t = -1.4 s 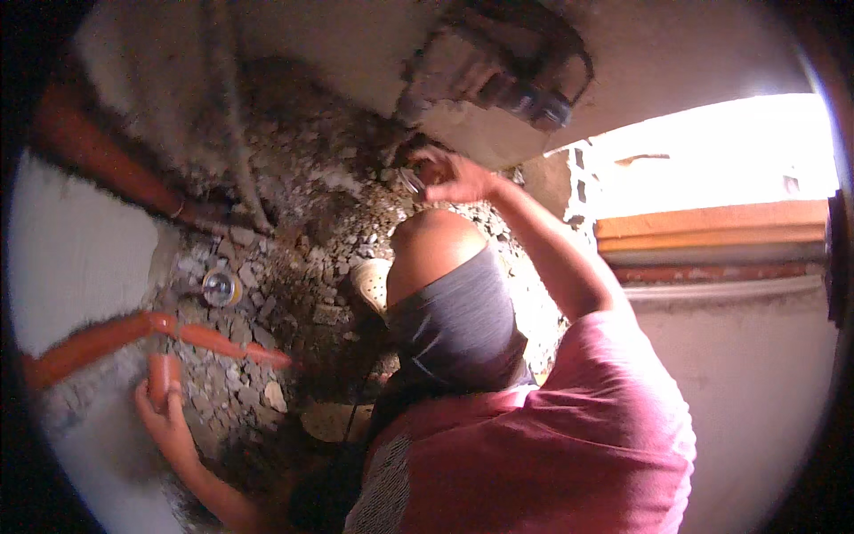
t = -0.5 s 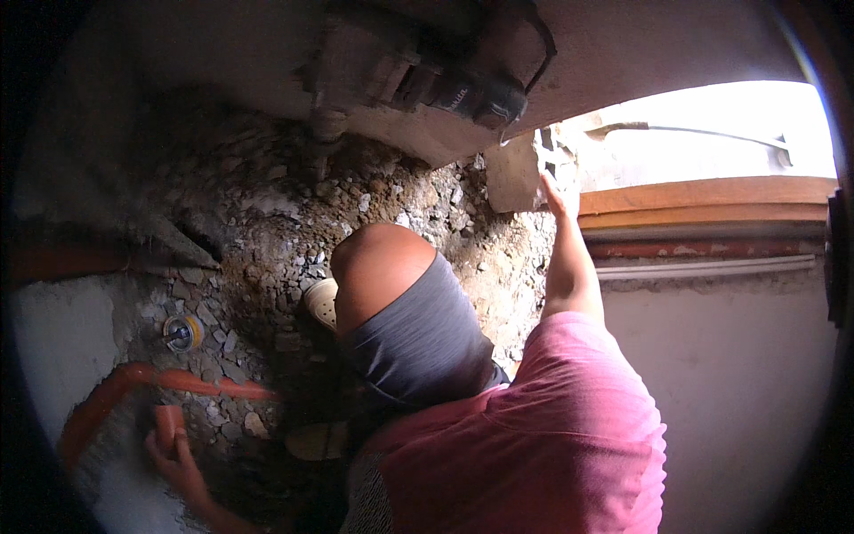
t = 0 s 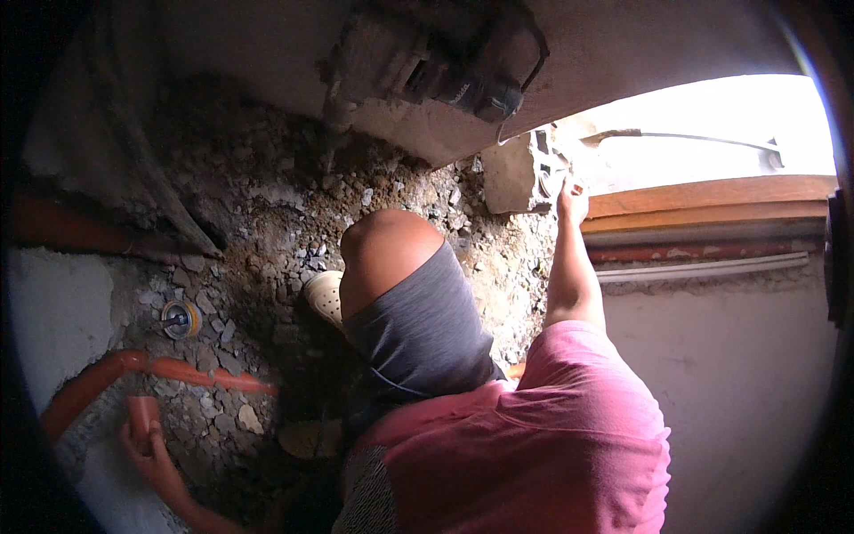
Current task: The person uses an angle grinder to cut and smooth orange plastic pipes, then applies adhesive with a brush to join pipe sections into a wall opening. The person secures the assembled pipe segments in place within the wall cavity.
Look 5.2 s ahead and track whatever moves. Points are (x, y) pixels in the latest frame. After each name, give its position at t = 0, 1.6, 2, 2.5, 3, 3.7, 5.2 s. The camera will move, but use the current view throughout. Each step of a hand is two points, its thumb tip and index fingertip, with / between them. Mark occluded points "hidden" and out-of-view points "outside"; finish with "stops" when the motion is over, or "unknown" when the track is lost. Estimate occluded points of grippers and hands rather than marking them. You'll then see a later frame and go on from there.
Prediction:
short orange plastic pipe piece: (143, 418) (150, 403) (116, 433) (108, 477) hidden hidden hidden
dark-handled brush with yellow bristles: (169, 322) (169, 322) (169, 322) (176, 318) (169, 308) (133, 395) (133, 395)
left hand: (147, 423)/(130, 417) (164, 413)/(140, 407) (128, 440)/(111, 437) (113, 500)/(107, 476) unknown
right hand: (565, 174)/(575, 183) (519, 159)/(514, 154) (283, 227)/(282, 214) (169, 319)/(163, 304) (169, 307)/(170, 295) unknown

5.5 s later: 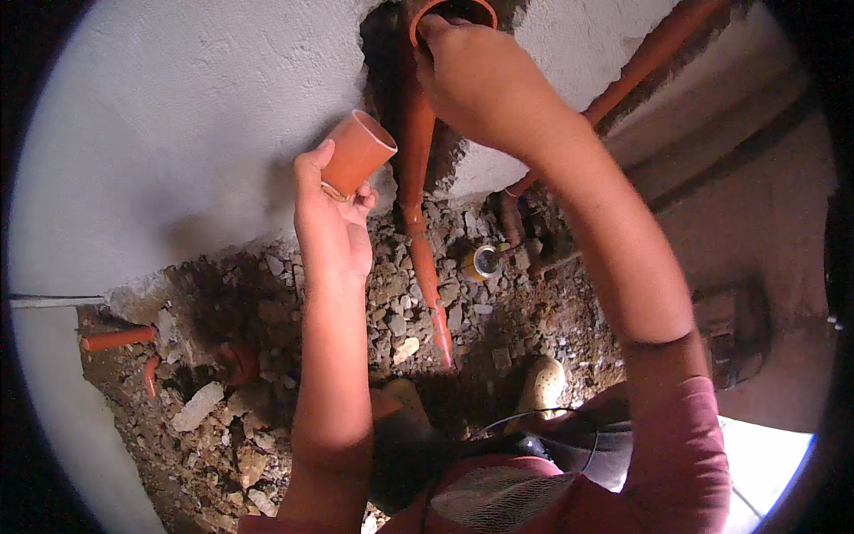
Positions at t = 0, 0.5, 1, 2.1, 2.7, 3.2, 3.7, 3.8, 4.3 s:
short orange plastic pipe piece: (355, 154) (349, 154) (316, 150) (361, 159) (376, 153) (374, 151) stops
dark-handled brush with yellow bristles: (506, 250) (506, 250) (506, 250) (501, 256) (512, 255) (517, 252) (517, 254) (516, 256) (521, 262)
left hand: (320, 144)/(339, 147) (313, 145)/(333, 148) (291, 141)/(299, 147) (343, 160)/(341, 153) (359, 151)/(355, 145) (356, 152)/(351, 146) (357, 149)/(352, 142) stops
right hand: (415, 70)/(433, 42) (441, 95)/(444, 74) (456, 101)/(470, 41) (493, 251)/(505, 246) (509, 248)/(516, 246) (526, 249)/(527, 247) (525, 254)/(528, 251) (516, 257)/(520, 251) (543, 257)/(537, 262)

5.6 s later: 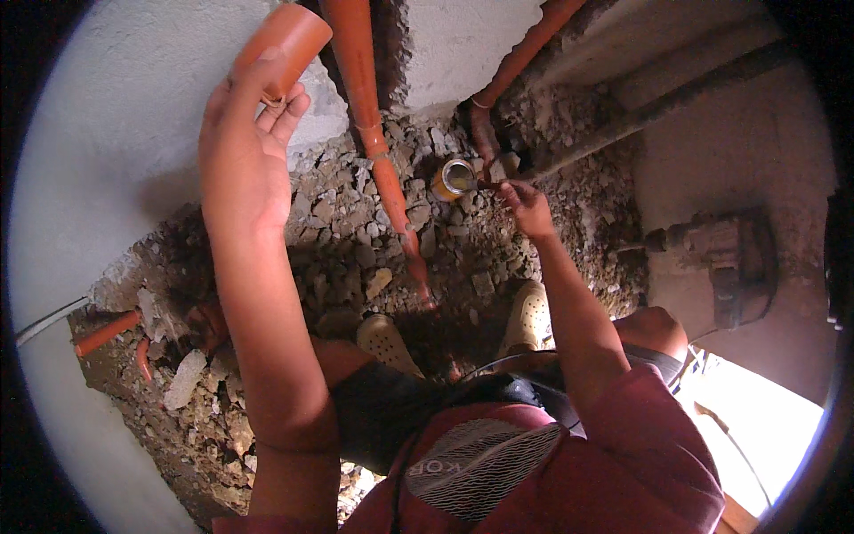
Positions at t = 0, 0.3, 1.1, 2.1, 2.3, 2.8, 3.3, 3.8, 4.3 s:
short orange plastic pipe piece: (283, 51) (287, 44) (185, 64) (202, 64) (205, 60) (215, 55) stops
dark-handled brush with yellow bristles: (491, 186) (495, 179) (524, 110) outside outside outside outside outside hidden
left hand: (265, 62)/(268, 57) (261, 56)/(269, 51) (165, 74)/(175, 76) (181, 72)/(191, 76) (185, 69)/(195, 74) (195, 64)/(204, 66) stops
right hand: (504, 185)/(502, 186) (521, 173)/(515, 178) (582, 121)/(565, 119) outside outside outside outside unknown

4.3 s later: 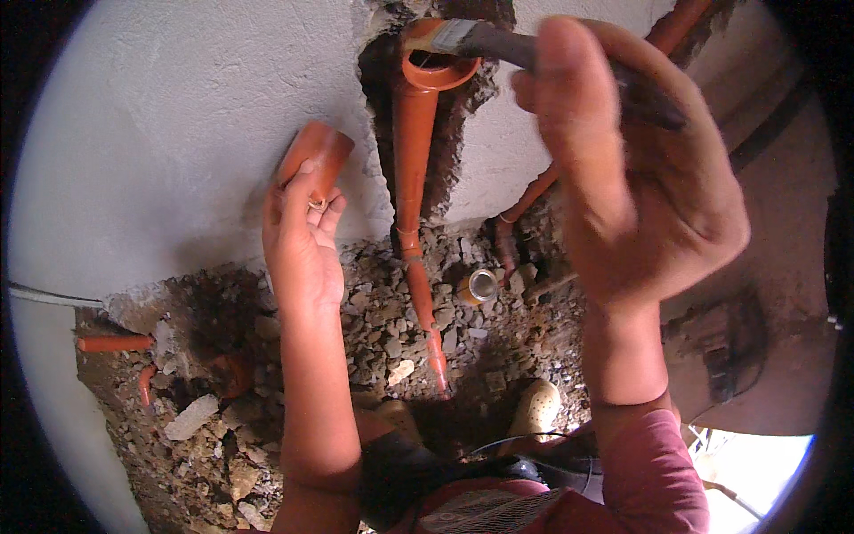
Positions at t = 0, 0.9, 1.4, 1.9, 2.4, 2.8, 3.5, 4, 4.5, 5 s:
short orange plastic pipe piece: (315, 160) (314, 162) (304, 166) (290, 175) (270, 190) (400, 399) (374, 243) (360, 187) (414, 209) (436, 229)
dark-handled brush with yellow bristles: (514, 49) (543, 74) (593, 92) hidden hidden hidden (518, 270) (499, 281) (521, 290) (560, 265)
left hand: (300, 171)/(301, 162) (302, 166)/(299, 167) (295, 177)/(295, 149) (306, 153)/(295, 130) (246, 216)/(223, 175) (434, 398)/(347, 302) (441, 256)/(396, 158) (342, 185)/(338, 184) (412, 209)/(395, 198) (429, 224)/(419, 216)
right hand: (571, 64)/(588, 30) (587, 127)/(590, 90) (647, 103)/(626, 90) (324, 212)/(319, 175) (457, 302)/(456, 278) (555, 268)/(560, 251) (525, 258)/(530, 251) (496, 279)/(499, 272) (542, 279)/(536, 291) (601, 265)/(587, 268)

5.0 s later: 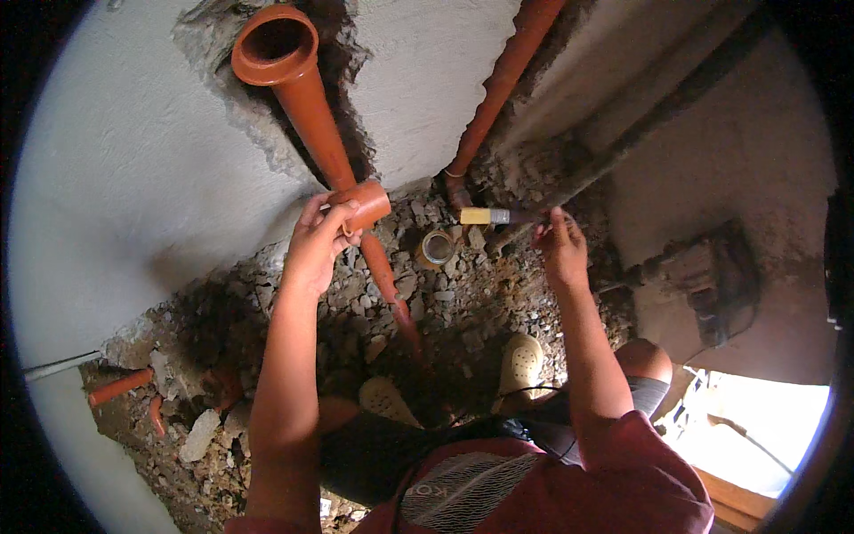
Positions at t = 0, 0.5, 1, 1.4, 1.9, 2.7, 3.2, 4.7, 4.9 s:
short orange plastic pipe piece: (360, 207) (410, 222) (406, 219) (403, 220) (393, 201) (373, 196) stops
dark-handled brush with yellow bristles: (511, 216) (499, 200) (498, 208) (497, 210) (472, 195) (449, 223) (451, 227) (487, 192) (448, 208)
left hand: (349, 204)/(343, 196) (394, 210)/(394, 201) (396, 215)/(398, 203) (386, 195)/(389, 209) (368, 184)/(371, 198) (363, 192)/(371, 181) (347, 184)/(360, 181) (340, 183)/(351, 176) (341, 183)/(353, 177)
right hand: (557, 210)/(543, 215) (561, 184)/(538, 188) (560, 190)/(536, 192) (560, 194)/(535, 194) (526, 250)/(523, 219) (488, 286)/(475, 260) (489, 292)/(476, 266) (527, 259)/(528, 230) (492, 268)/(494, 243)

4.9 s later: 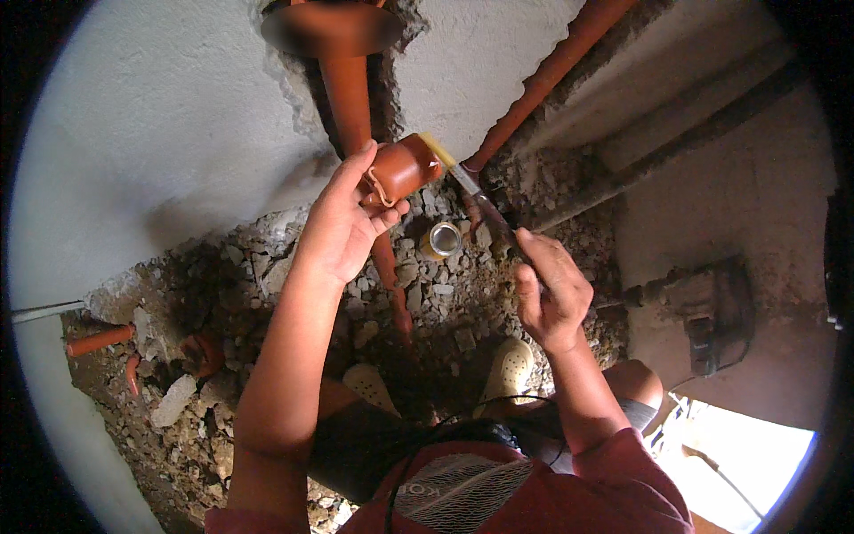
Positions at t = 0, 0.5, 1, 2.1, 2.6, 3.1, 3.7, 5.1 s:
short orange plastic pipe piece: (404, 168) (398, 157) (390, 156) (432, 207) (444, 201) (449, 200) (424, 190) (409, 189)
dark-handled brush with yellow bristles: (478, 196) (474, 205) (474, 205) (541, 190) (526, 204) (527, 205) (539, 191) (530, 197)
left hand: (369, 153)/(380, 150) (368, 150)/(378, 156) (357, 145)/(373, 158) (405, 174)/(407, 189) (410, 179)/(423, 182) (423, 204)/(426, 170) (405, 202)/(403, 162) (391, 180)/(387, 169)
right hand: (513, 265)/(520, 239) (504, 270)/(509, 244) (509, 266)/(513, 243) (609, 200)/(582, 191) (569, 214)/(550, 199) (578, 202)/(552, 198) (579, 196)/(559, 197) (567, 200)/(550, 206)

